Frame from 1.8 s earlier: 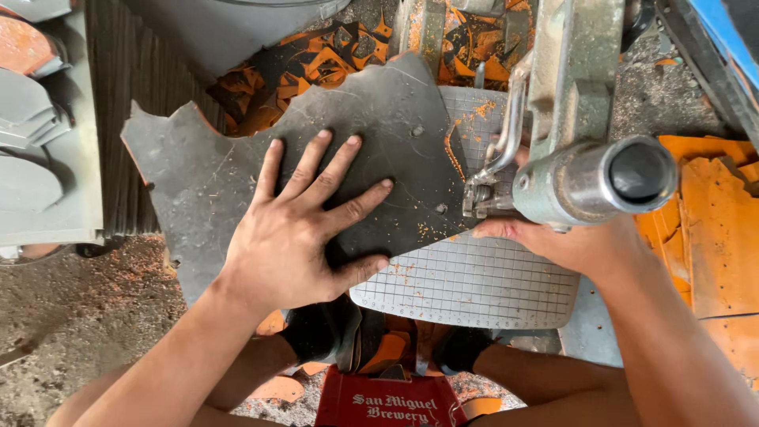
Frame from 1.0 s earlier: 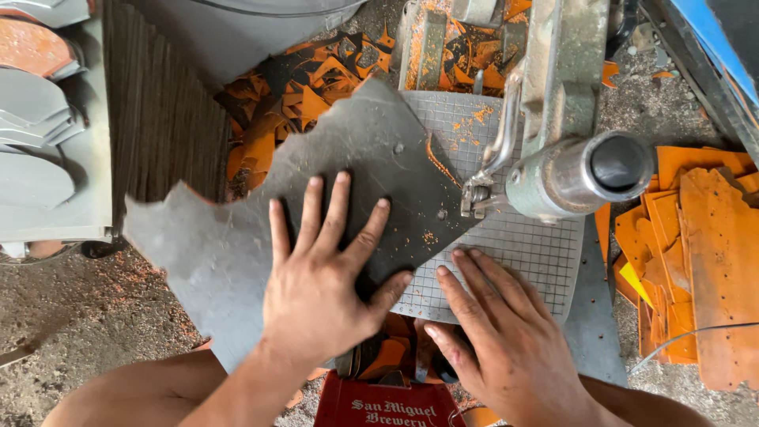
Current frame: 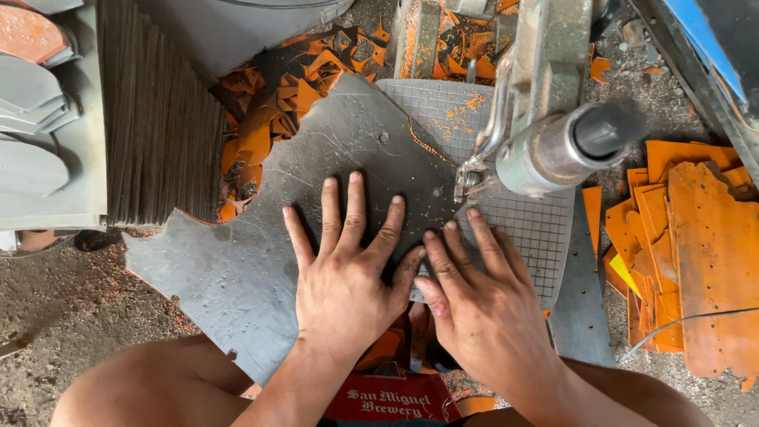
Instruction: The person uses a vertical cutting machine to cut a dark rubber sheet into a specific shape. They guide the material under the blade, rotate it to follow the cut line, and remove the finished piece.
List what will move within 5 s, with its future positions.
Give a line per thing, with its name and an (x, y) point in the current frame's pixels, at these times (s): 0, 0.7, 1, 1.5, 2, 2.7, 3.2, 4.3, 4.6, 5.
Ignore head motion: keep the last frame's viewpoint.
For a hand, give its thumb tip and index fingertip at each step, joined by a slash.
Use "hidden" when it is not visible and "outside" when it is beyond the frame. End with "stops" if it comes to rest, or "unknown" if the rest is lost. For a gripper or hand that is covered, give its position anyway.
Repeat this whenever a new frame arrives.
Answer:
large dark rubber sheet: (302, 231) (315, 246) (408, 333) (487, 355) (500, 351) (496, 341) (510, 339) (533, 315) (539, 313) (542, 309)
left hand: (418, 252)/(397, 201) (426, 251)/(403, 197) (391, 276)/(372, 208) (463, 377)/(423, 281) (471, 384)/(442, 275) (460, 367)/(436, 263) (449, 353)/(425, 260) (463, 328)/(446, 251) (478, 343)/(447, 261) (445, 293)/(440, 236)
right hand: (422, 284)/(433, 237) (445, 280)/(442, 225) (434, 305)/(453, 246) (482, 320)/(507, 260) (496, 321)/(522, 268) (484, 302)/(513, 254) (607, 378)/(641, 350) (624, 344)/(632, 322) (630, 344)/(639, 317) (623, 338)/(632, 319)

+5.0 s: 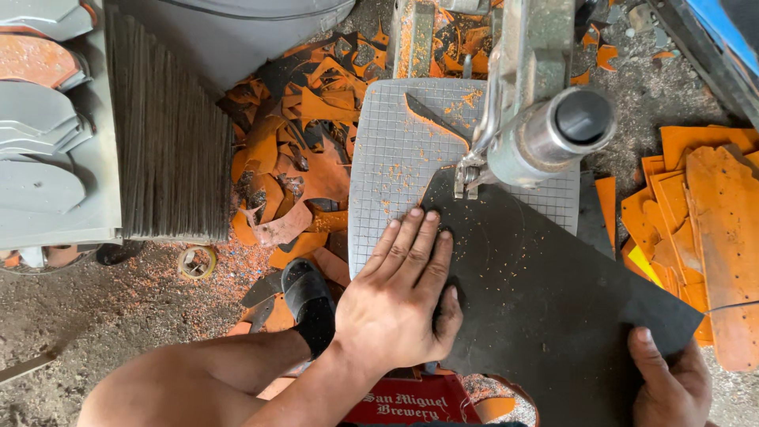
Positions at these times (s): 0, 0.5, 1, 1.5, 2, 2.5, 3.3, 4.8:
large dark rubber sheet: (551, 302) (551, 291) (550, 278) (558, 252) (562, 256) (566, 245) (565, 219) (552, 170)
left hand: (449, 290)/(441, 232) (445, 272)/(441, 217) (441, 253)/(436, 199) (458, 247)/(440, 187) (439, 306)/(407, 218) (428, 308)/(410, 231) (435, 296)/(417, 215) (449, 260)/(420, 182)
right hand: (640, 330)/(650, 311) (638, 319)/(646, 299) (636, 303)/(645, 283) (650, 262)/(652, 248) (502, 335)/(537, 264) (473, 316)/(489, 236) (478, 293)/(494, 212) (492, 255)/(519, 156)

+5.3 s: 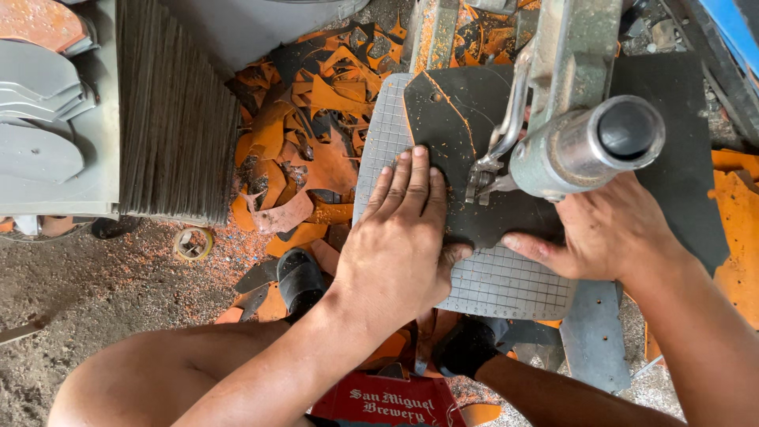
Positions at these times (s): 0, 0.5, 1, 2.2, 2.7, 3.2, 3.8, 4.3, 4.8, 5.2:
large dark rubber sheet: (563, 154) (549, 132) (525, 95) (487, 84) (452, 75) (447, 71) (435, 63) (393, 74) (347, 129) (320, 146)
left hand: (459, 251)/(429, 169) (468, 239)/(429, 163) (475, 228)/(423, 158) (427, 237)/(404, 184) (435, 233)/(398, 192) (439, 228)/(400, 188) (422, 236)/(390, 190) (441, 239)/(455, 161) (459, 252)/(442, 176) (473, 254)/(440, 180)
right hand: (508, 245)/(529, 167) (513, 229)/(524, 138) (514, 146)/(487, 94) (538, 175)/(548, 123) (543, 142)/(546, 113) (543, 123)/(543, 104) (541, 101)/(548, 89) (493, 118)/(521, 103) (516, 286)/(517, 235) (496, 287)/(498, 233)

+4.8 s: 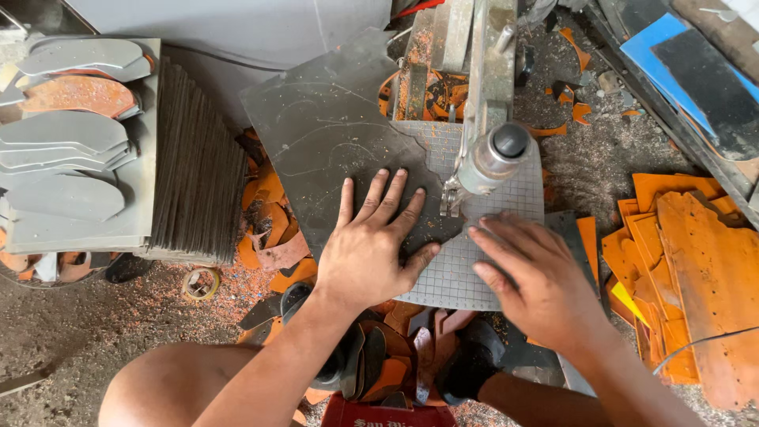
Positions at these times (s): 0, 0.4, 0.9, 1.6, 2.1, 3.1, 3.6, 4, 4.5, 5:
large dark rubber sheet: (344, 160) (324, 173) (323, 172) (319, 160) (320, 152) (318, 153) (321, 122) (386, 79) (394, 72) (464, 115)
sole-shaped dark rubber piece: hidden hidden hidden hidden hidden (418, 201) (405, 218) (408, 224) (390, 340) hidden
left hand: (435, 250)/(418, 192) (445, 250)/(415, 195) (410, 269)/(411, 241) (409, 255)/(413, 226) (410, 244)/(413, 215) (414, 234)/(422, 203) (364, 211)/(394, 147) (397, 171)/(435, 124) (386, 172)/(431, 123) (334, 156)/(336, 131)
right hand: (480, 271)/(477, 232) (468, 277)/(464, 233) (466, 267)/(462, 223) (461, 245)/(462, 206) (460, 232)/(462, 198) (444, 260)/(455, 250) (377, 332)/(397, 258) (364, 303)/(387, 242) (433, 358)/(454, 347) (479, 255)/(493, 238)

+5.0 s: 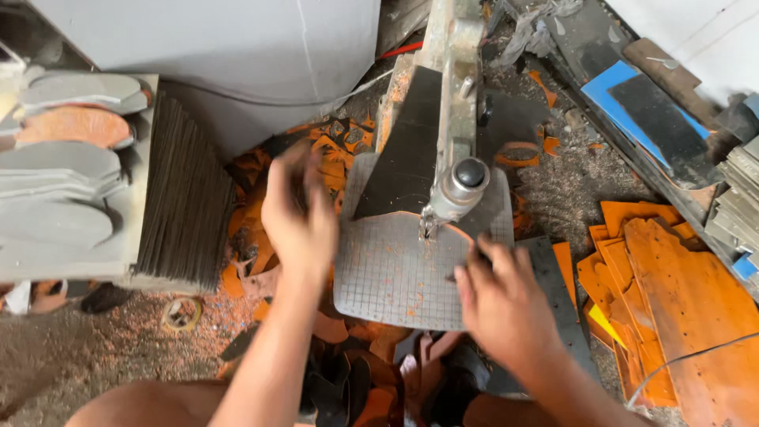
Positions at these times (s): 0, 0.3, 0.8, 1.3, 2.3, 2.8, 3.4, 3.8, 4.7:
large dark rubber sheet: (439, 148) (511, 189) (519, 223) (498, 234) (497, 226) (497, 214) (501, 207) (502, 202) (512, 236)
left hand: (321, 183)/(323, 161) (438, 301)/(431, 267) (399, 305)/(413, 290) (390, 289)/(396, 275) (398, 278)/(392, 265) (403, 268)/(396, 256) (404, 258)/(395, 248) (403, 253)/(394, 238) (388, 239)/(382, 214)
right hand: (457, 275)/(469, 259) (449, 333)/(448, 316) (457, 314)/(451, 261) (450, 302)/(441, 260) (452, 293)/(444, 248) (456, 284)/(448, 235) (462, 277)/(458, 227) (461, 270)/(470, 224) (513, 360)/(500, 294)

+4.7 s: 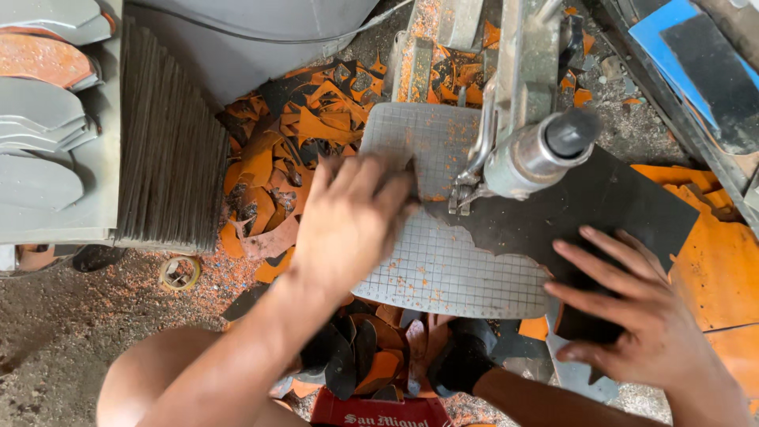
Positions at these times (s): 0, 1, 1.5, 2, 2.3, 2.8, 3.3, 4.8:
large dark rubber sheet: (575, 219) (561, 262) (563, 259) (564, 258) (559, 251) (548, 259) (451, 311) (414, 302)
left hand: (413, 216)/(407, 184) (433, 228)/(425, 176) (434, 217)/(428, 171) (433, 210)/(427, 163) (432, 195)/(440, 138) (431, 255)/(413, 190) outside/(483, 293) (436, 357)/(445, 301)
right hand: (559, 364)/(547, 286) (515, 382)/(498, 336) (510, 367)/(495, 329) (506, 356)/(493, 324) (504, 343)/(492, 311) (628, 269)/(680, 232) outside/(494, 420) (480, 364)/(484, 284)

